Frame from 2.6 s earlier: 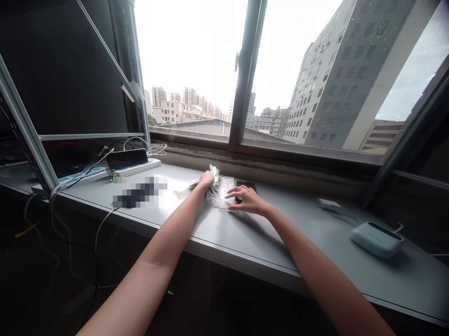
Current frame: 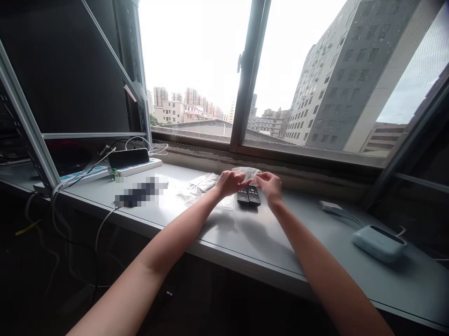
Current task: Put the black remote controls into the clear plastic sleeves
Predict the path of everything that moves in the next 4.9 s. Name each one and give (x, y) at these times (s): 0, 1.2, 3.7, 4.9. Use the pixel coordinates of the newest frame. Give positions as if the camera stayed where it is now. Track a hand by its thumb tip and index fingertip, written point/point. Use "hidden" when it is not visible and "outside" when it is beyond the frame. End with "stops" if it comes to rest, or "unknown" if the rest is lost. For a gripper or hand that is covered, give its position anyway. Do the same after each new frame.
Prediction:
clear plastic sleeve: (245, 174) (247, 178) (237, 173) (221, 172)
left hand: (250, 179)/(240, 183) (247, 181)/(246, 175) (235, 164)/(238, 168) (218, 162)/(223, 167)
right hand: (255, 176)/(255, 177) (253, 182)/(254, 185) (256, 185)/(245, 173) (245, 189)/(249, 180)

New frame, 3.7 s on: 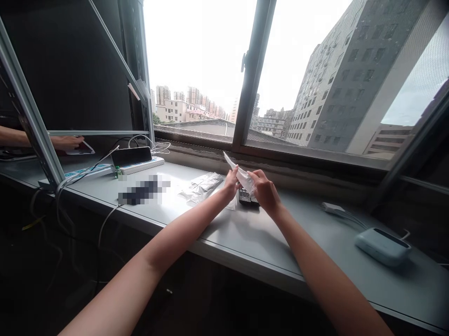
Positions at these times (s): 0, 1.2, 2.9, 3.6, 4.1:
black remote control: (254, 201) (253, 193) (265, 172) (269, 170) (264, 167)
clear plastic sleeve: (239, 173) (223, 171) (221, 164) stops
left hand: (237, 164)/(240, 167) (220, 161)/(225, 166) (219, 157)/(225, 160) stops
right hand: (258, 185)/(247, 173) (247, 189)/(251, 180) (267, 169)/(260, 175) (276, 168)/(261, 171) (264, 167)/(262, 173)

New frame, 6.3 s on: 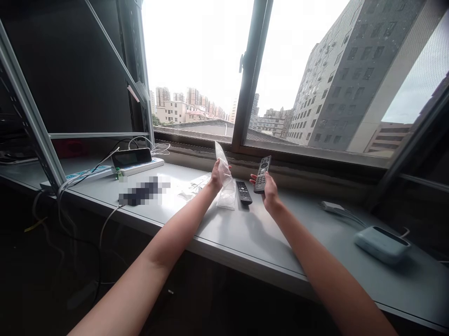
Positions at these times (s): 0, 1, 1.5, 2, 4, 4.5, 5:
black remote control: (262, 174) (269, 172) (267, 173) (265, 174) (231, 183) stops
clear plastic sleeve: (223, 164) (223, 164) (222, 164) (221, 166) (202, 170) (203, 168) hidden
left hand: (218, 158)/(228, 161) (218, 160)/(228, 161) (217, 157)/(227, 160) (216, 160)/(225, 161) (192, 166)/(205, 162) (196, 163)/(210, 162) unknown
right hand: (264, 172)/(262, 174) (265, 168)/(267, 174) (270, 171)/(264, 172) (269, 172)/(263, 173) (240, 195)/(236, 185) stops

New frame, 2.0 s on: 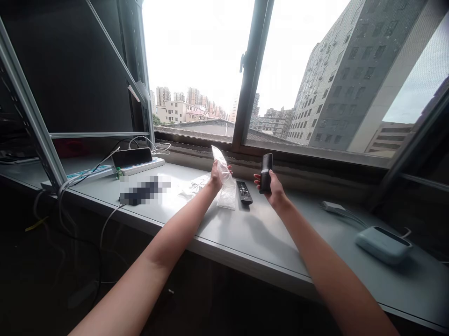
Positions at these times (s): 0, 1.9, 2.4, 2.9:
black remote control: (266, 174) (231, 183) stops
clear plastic sleeve: (222, 166) (202, 170) (204, 168) hidden
left hand: (217, 160)/(226, 161) (193, 166)/(205, 162) (197, 163)/(210, 161) unknown
right hand: (270, 172)/(263, 172) (241, 195)/(237, 185) stops

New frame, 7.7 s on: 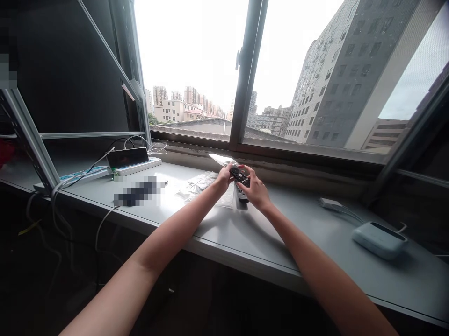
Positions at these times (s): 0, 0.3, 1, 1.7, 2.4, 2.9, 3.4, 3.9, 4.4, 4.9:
black remote control: (239, 175) (243, 176) (248, 178) (254, 181) (244, 181) (231, 181) (233, 179) (238, 175) (224, 178) (231, 174)
clear plastic sleeve: (224, 162) (230, 164) (238, 160) (249, 150) (234, 155) (218, 163) (227, 163) (237, 162) (221, 169) (229, 171)
left hand: (234, 162)/(238, 165) (243, 165)/(244, 167) (246, 168)/(242, 172) (247, 173)/(244, 176) (244, 166)/(244, 167) (224, 167)/(230, 165) unknown
right hand: (238, 183)/(244, 167) (240, 182)/(243, 167) (240, 179)/(248, 165) (244, 175)/(254, 166) (236, 184)/(245, 176) (231, 194)/(232, 172) (232, 191)/(238, 171) (236, 187)/(238, 170) (229, 194)/(227, 182) (235, 186)/(234, 172)

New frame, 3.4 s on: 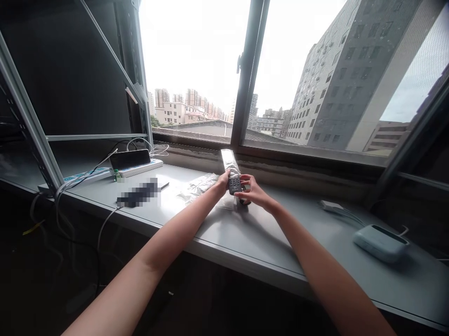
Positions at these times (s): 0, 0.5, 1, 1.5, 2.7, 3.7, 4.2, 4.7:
black remote control: (234, 181) (240, 177) (225, 180) (232, 176) (231, 178) (216, 177) (215, 192) (215, 194)
clear plastic sleeve: (228, 164) (238, 164) (222, 171) (231, 173) (231, 178) (216, 177) (215, 192) (215, 194)
clear plastic sleeve: (225, 202) (225, 202) (225, 202) (225, 202) (225, 202) (220, 193) (238, 180) (264, 171)
right hand: (233, 193)/(239, 173) (237, 189)/(238, 172) (230, 196)/(228, 184) (236, 188)/(235, 174) (243, 188)/(235, 182) (226, 207)/(226, 204) (251, 180)/(251, 183) (282, 170)/(286, 172)

